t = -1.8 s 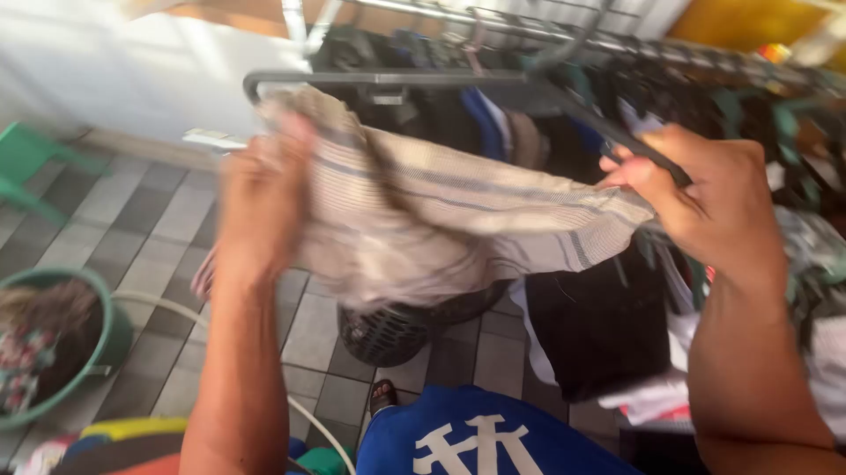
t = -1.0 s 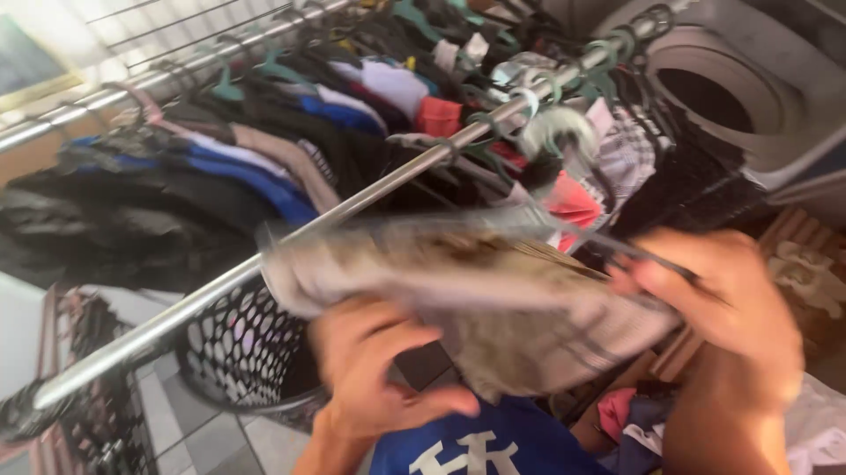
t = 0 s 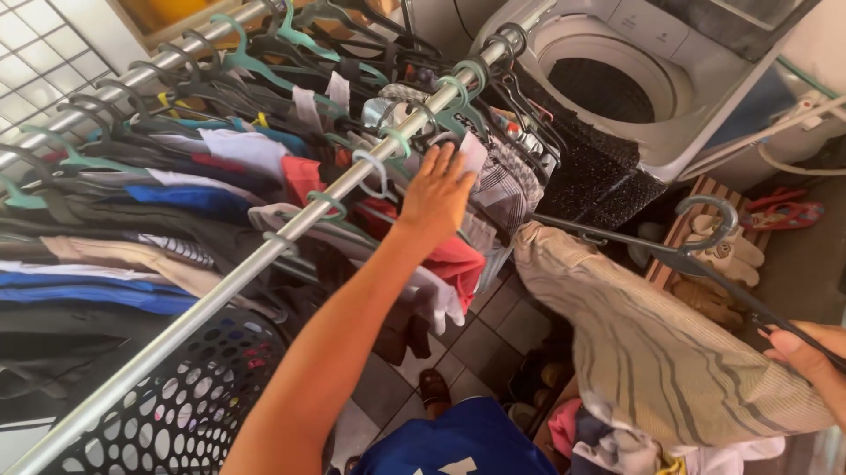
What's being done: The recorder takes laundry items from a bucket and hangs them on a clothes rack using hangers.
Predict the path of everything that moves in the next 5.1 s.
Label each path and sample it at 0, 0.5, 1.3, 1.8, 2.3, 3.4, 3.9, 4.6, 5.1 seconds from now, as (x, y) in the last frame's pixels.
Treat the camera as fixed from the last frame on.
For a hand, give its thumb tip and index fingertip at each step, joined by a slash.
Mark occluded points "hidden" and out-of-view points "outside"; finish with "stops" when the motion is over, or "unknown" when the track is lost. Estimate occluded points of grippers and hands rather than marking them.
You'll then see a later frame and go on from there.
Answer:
beige striped shorts: (654, 356) (539, 316) (463, 231) (414, 181) (451, 242) (451, 242) hidden hidden hidden
black plastic hanger: (677, 256) (515, 212) (446, 182) (394, 199) (406, 232) hidden hidden hidden hidden
black perforated laundry basket: (172, 402) (172, 402) (172, 402) (172, 402) (172, 402) (172, 402) (172, 402) outside outside
left hand: (463, 189)/(468, 172) (445, 206)/(441, 209) (437, 215)/(436, 217) (503, 285)/(503, 269) (507, 334)/(511, 317) (421, 455)/(409, 453) outside outside outside
right hand: (783, 335)/(771, 325) (573, 258)/(582, 245) (481, 216)/(495, 189) (509, 292)/(509, 278) (526, 333)/(518, 320) (431, 474)/outside outside outside outside

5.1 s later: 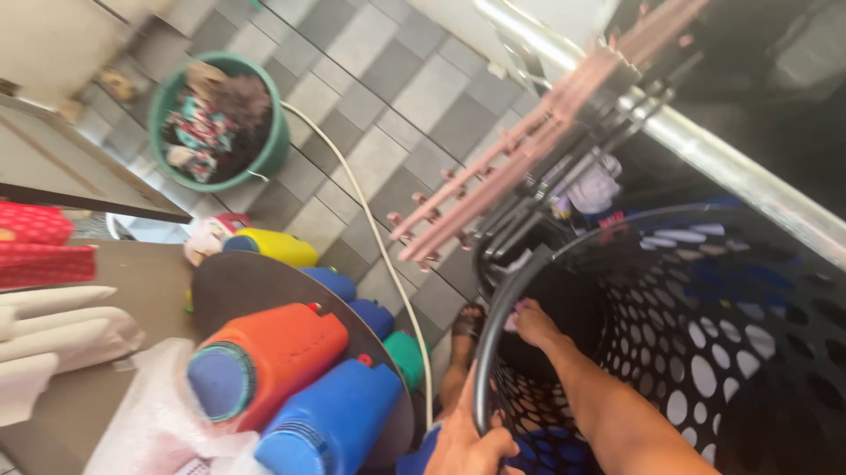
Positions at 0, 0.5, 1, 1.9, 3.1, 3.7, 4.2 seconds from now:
black perforated laundry basket: (648, 343) (545, 368) (479, 371) (416, 277) (329, 55) (358, 32) (350, 12)
small pale pink cloth: (518, 314) (545, 322) (634, 259) hidden hidden hidden hidden
left hand: (497, 433)/(472, 345) (457, 461)/(441, 426) outside/(416, 470) (415, 375)/(372, 357) (316, 142)/(283, 159) (324, 106)/(317, 111) (308, 73)/(288, 71)
right hand: (516, 317)/(517, 304) (538, 288)/(541, 290) (644, 237)/(626, 239) (600, 261)/(565, 243) (549, 254)/(537, 251) (500, 244)/(493, 245) (414, 109)/(425, 130)

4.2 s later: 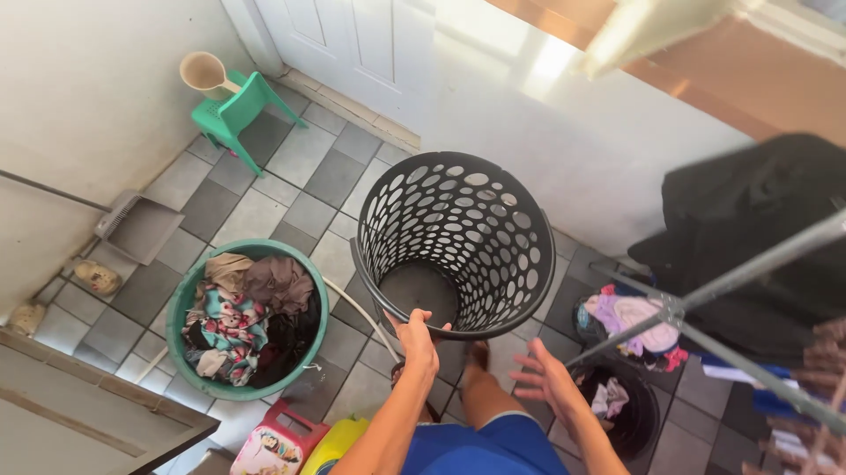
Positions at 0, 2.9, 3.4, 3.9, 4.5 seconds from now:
white hose: (364, 314) (357, 181) (362, 382) outside outside
right hand: (539, 343)/(529, 345) (361, 165)/(344, 187) unknown

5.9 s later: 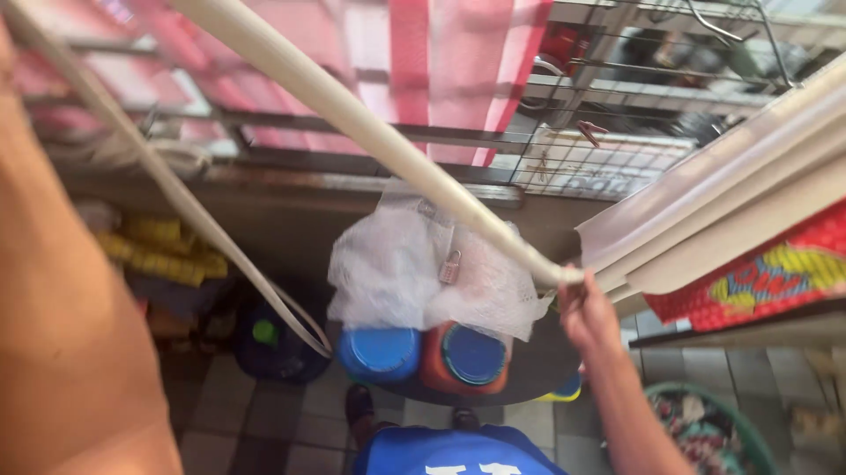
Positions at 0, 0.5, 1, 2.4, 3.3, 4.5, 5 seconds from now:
green basin of clothes: (701, 433) (701, 433) (701, 433) (701, 433) (701, 433) (645, 428) (694, 474)
white hose: (383, 145) (574, 82) (621, 91) (455, 104) hidden hidden hidden
right hand: (593, 271)/(576, 267) (635, 204)/(595, 208) (651, 208)/(620, 215) (689, 80)/(693, 80) (587, 447)/(583, 432) outside outside

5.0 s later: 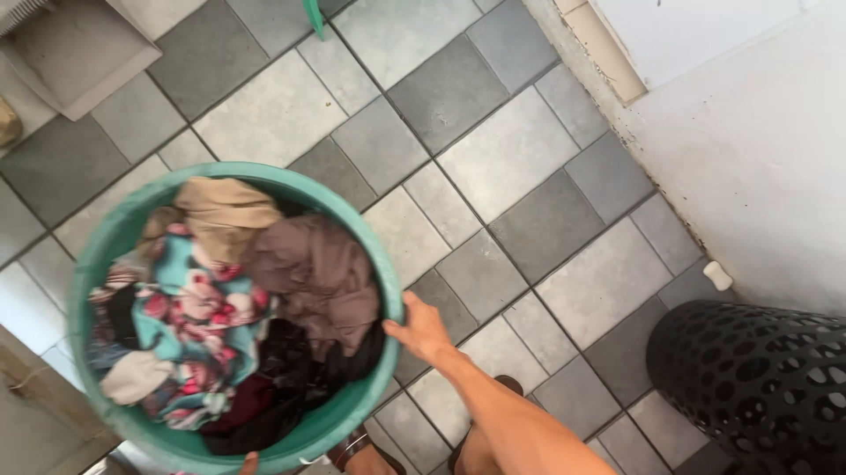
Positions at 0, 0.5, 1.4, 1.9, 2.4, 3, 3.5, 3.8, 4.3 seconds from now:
green basin of clothes: (235, 319) (400, 291) (577, 278) stops
right hand: (388, 323)/(399, 306) (519, 359)/(523, 350) (594, 465)/(593, 451) outside unknown

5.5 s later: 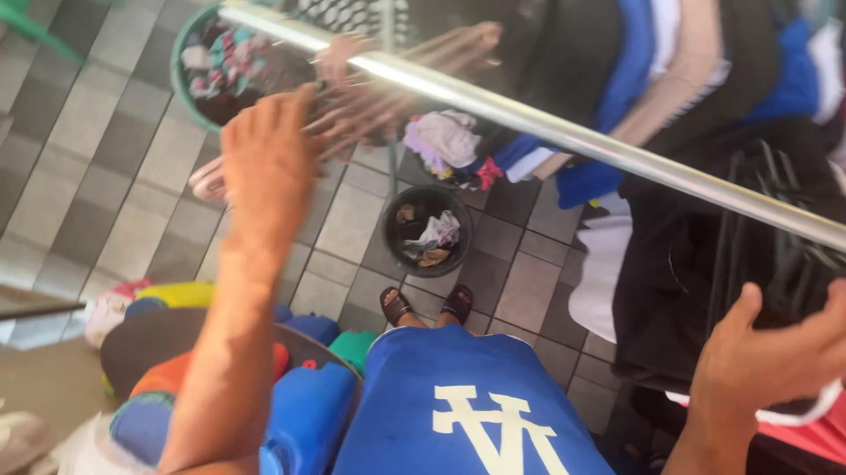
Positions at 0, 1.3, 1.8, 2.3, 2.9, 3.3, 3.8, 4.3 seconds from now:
bunch of pink hangers: (350, 106) hidden hidden (294, 126) stops
bunch of black hangers: (773, 244) hidden hidden hidden (778, 303) stops
small black garment: hidden (356, 242) (344, 251) (230, 302) (321, 434) (345, 367) (362, 315) (388, 416)
left hand: (313, 141)/(309, 88) (378, 286)/(364, 280) (378, 295)/(362, 289) (353, 298)/(345, 290) (400, 279)/(381, 279) (359, 276)/(361, 286) (367, 314)/(333, 288) (396, 251)/(390, 243)
right hand: (746, 297)/(818, 294) (392, 245)/(394, 241) (407, 244)/(412, 229) (403, 232)/(399, 225) (449, 152)/(445, 143) (422, 207)/(453, 201) (452, 196)/(464, 184) (371, 141)/(367, 121)

